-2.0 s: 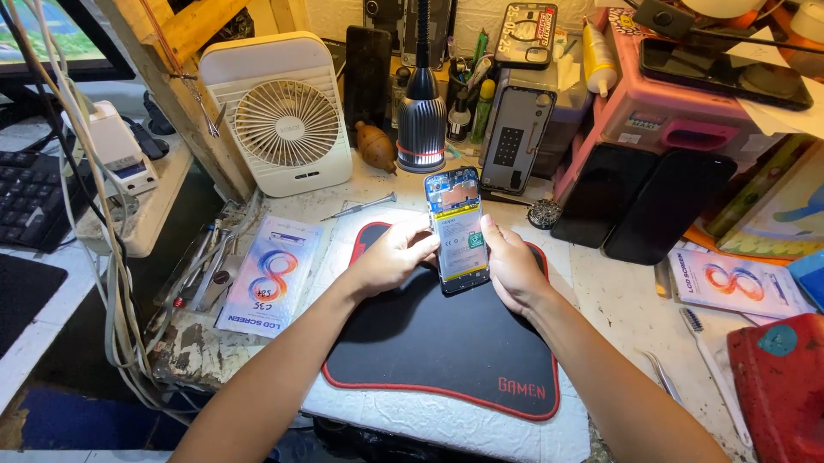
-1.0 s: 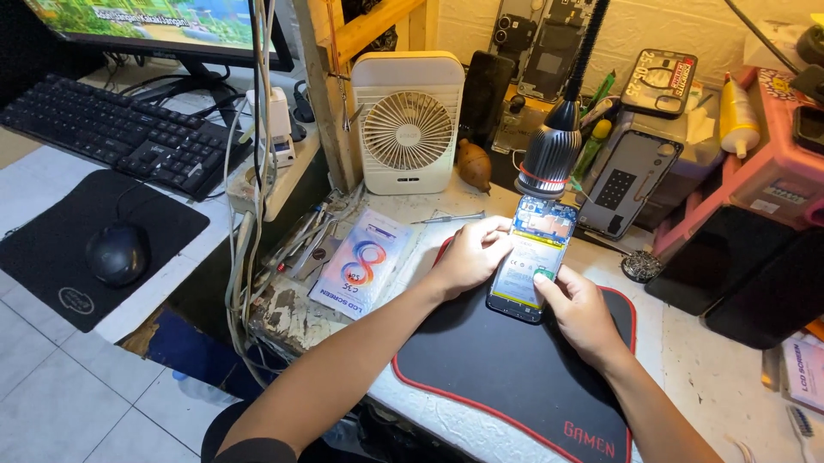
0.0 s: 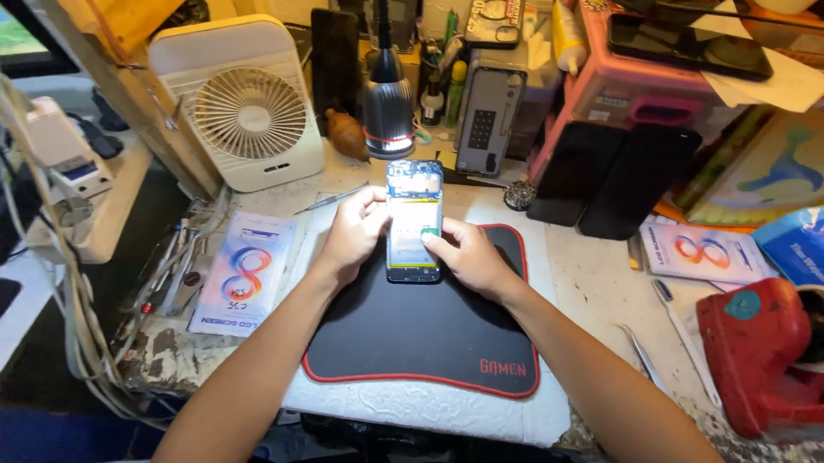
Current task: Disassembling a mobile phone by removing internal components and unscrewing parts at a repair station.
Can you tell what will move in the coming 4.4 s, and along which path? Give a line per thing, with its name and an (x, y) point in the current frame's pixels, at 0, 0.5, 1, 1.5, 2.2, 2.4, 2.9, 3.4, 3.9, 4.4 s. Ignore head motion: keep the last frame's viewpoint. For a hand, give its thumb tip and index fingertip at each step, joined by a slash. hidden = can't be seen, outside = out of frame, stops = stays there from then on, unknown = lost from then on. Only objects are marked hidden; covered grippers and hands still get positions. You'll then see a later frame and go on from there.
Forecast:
opened smartphone body: (413, 221) (413, 221) (416, 222) (413, 188) (417, 263) (418, 238) (411, 226) (423, 214) (423, 213) (433, 219)
left hand: (391, 208)/(404, 202) (393, 205)/(405, 205) (398, 207)/(403, 203) (485, 214)/(482, 210) (468, 189)/(455, 198) (399, 182)/(384, 192) (417, 224)/(419, 221) (425, 215)/(428, 195) (423, 214)/(427, 194) (433, 226)/(438, 206)
right hand: (420, 234)/(411, 226) (419, 235)/(410, 224) (418, 242)/(412, 213) (438, 233)/(433, 223) (423, 245)/(417, 230) (417, 244)/(409, 225) (418, 244)/(410, 219) (426, 227)/(422, 206) (436, 216)/(426, 214) (444, 214)/(438, 216)

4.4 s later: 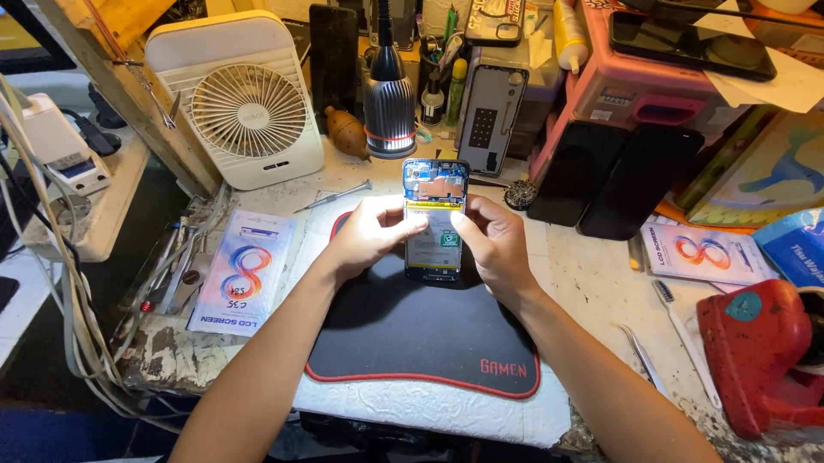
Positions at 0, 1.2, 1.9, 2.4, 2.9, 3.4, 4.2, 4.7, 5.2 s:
left hand: (434, 227)/(439, 207) (442, 238)/(448, 222) (433, 229)/(439, 219) (433, 228)/(439, 225) (434, 227)/(440, 224) (434, 228)/(444, 219) (426, 229)/(431, 215) (438, 217)/(442, 205) (426, 211)/(436, 203)
right hand: (445, 215)/(439, 216) (459, 206)/(454, 231) (451, 212)/(447, 235) (447, 214)/(445, 232) (450, 214)/(448, 230) (451, 217)/(450, 232) (454, 214)/(456, 234) stops

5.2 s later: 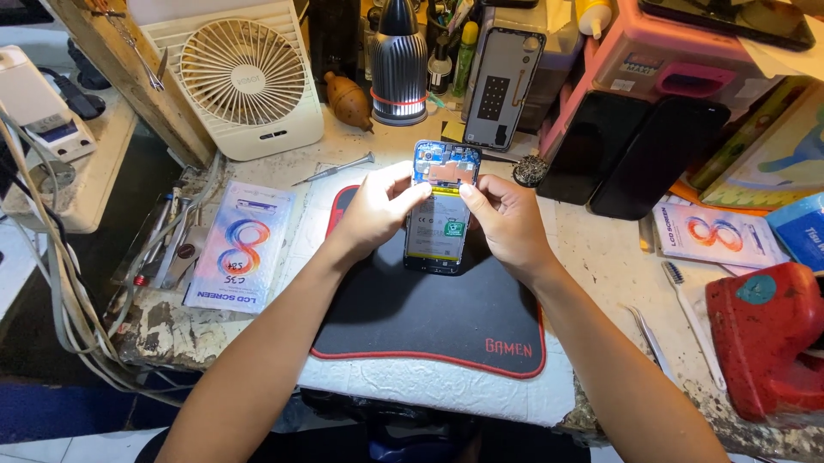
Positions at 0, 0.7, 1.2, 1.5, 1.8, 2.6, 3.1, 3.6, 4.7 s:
left hand: (435, 185)/(445, 178) (429, 195)/(441, 179) (423, 195)/(440, 180) (418, 199)/(437, 181) (421, 201)/(437, 183) (424, 201)/(440, 180) (435, 196)/(444, 160) (439, 195)/(437, 157) (437, 193)/(432, 150)
right hand: (459, 186)/(461, 209) (451, 189)/(455, 213) (446, 203)/(453, 223) (444, 206)/(452, 227) (444, 207)/(448, 220) (448, 203)/(451, 219) (453, 202)/(449, 210) (443, 213)/(441, 207) (451, 208)/(448, 191)

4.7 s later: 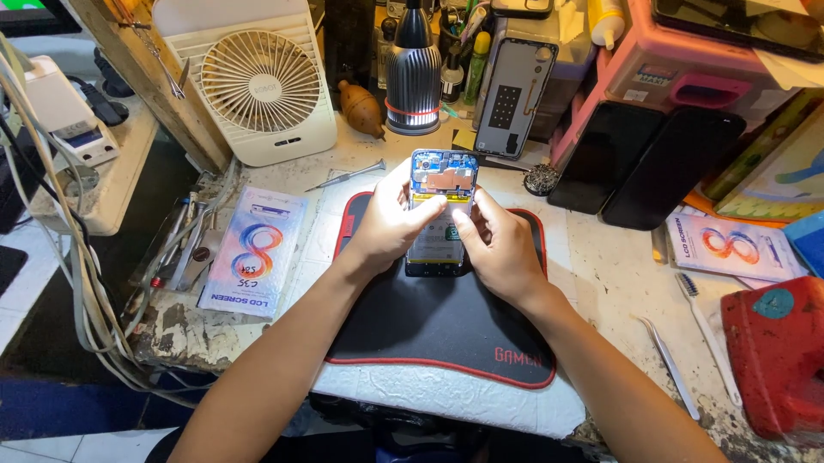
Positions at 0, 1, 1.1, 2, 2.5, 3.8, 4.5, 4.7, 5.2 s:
opened smartphone body: (440, 213) (435, 218) (433, 218) (432, 219) (455, 189) (407, 181) (401, 181) (398, 178) (403, 185)
left hand: (451, 202)/(446, 160) (412, 173)/(417, 143) (413, 172)/(418, 142) (423, 176)/(427, 153) (474, 239)/(462, 189) (427, 176)/(430, 155) (421, 183)/(427, 156) (413, 179)/(418, 153) (417, 183)/(424, 162)
right hand: (463, 216)/(461, 200) (454, 222)/(455, 211) (450, 224)/(454, 216) (446, 228)/(454, 226) (478, 205)/(467, 193) (456, 223)/(448, 213) stops

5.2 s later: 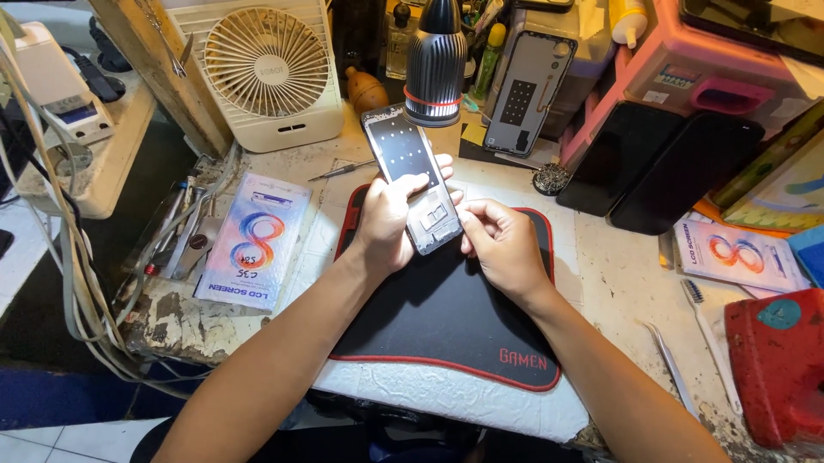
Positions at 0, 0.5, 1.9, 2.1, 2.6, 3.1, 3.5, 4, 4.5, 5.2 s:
opened smartphone body: (412, 180) (411, 179) (424, 191) (409, 183) (410, 186) (415, 191) (422, 190) (432, 201) (439, 205) (437, 243)
left hand: (427, 178)/(435, 157) (427, 179)/(435, 158) (456, 182)/(446, 161) (436, 177)/(437, 154) (427, 182)/(434, 166) (430, 189)/(437, 168) (442, 185)/(446, 169) (440, 199)/(437, 187) (442, 191)/(438, 179) (436, 216)/(430, 215)
right hand: (465, 216)/(454, 212) (464, 220)/(453, 212) (474, 219)/(475, 209) (463, 226)/(467, 205) (459, 234)/(459, 206) (463, 233)/(457, 209) (463, 222)/(457, 205) (457, 223)/(468, 206) (455, 232)/(468, 222) (469, 230)/(466, 219)

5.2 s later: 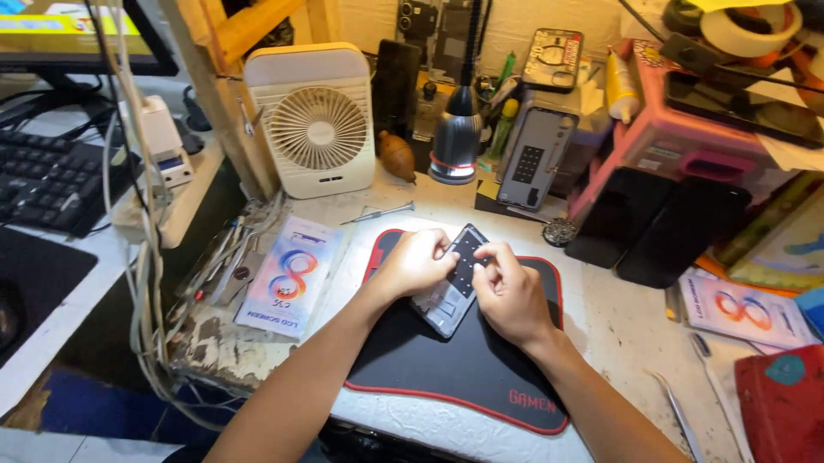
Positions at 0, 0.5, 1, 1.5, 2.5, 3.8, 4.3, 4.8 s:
opened smartphone body: (453, 282) (452, 288) (453, 291) (452, 292) (452, 292) (452, 292) (452, 292) (458, 299)
blue-handled precision knife: hidden hidden hidden hidden hidden hidden (497, 49) (529, 245)
left hand: (452, 257)/(447, 257) (440, 242)/(433, 256) (443, 239)/(435, 253) (441, 244)/(434, 256) (434, 237)/(423, 253) (429, 239)/(421, 252) (429, 239)/(427, 252) (475, 256)/(497, 255)
right hand: (482, 271)/(479, 261) (494, 267)/(485, 259) (491, 270)/(484, 261) (508, 247)/(498, 242) (490, 78)/(479, 84) (481, 89)/(485, 98) (517, 18)/(514, 15) (554, 209)/(551, 195)

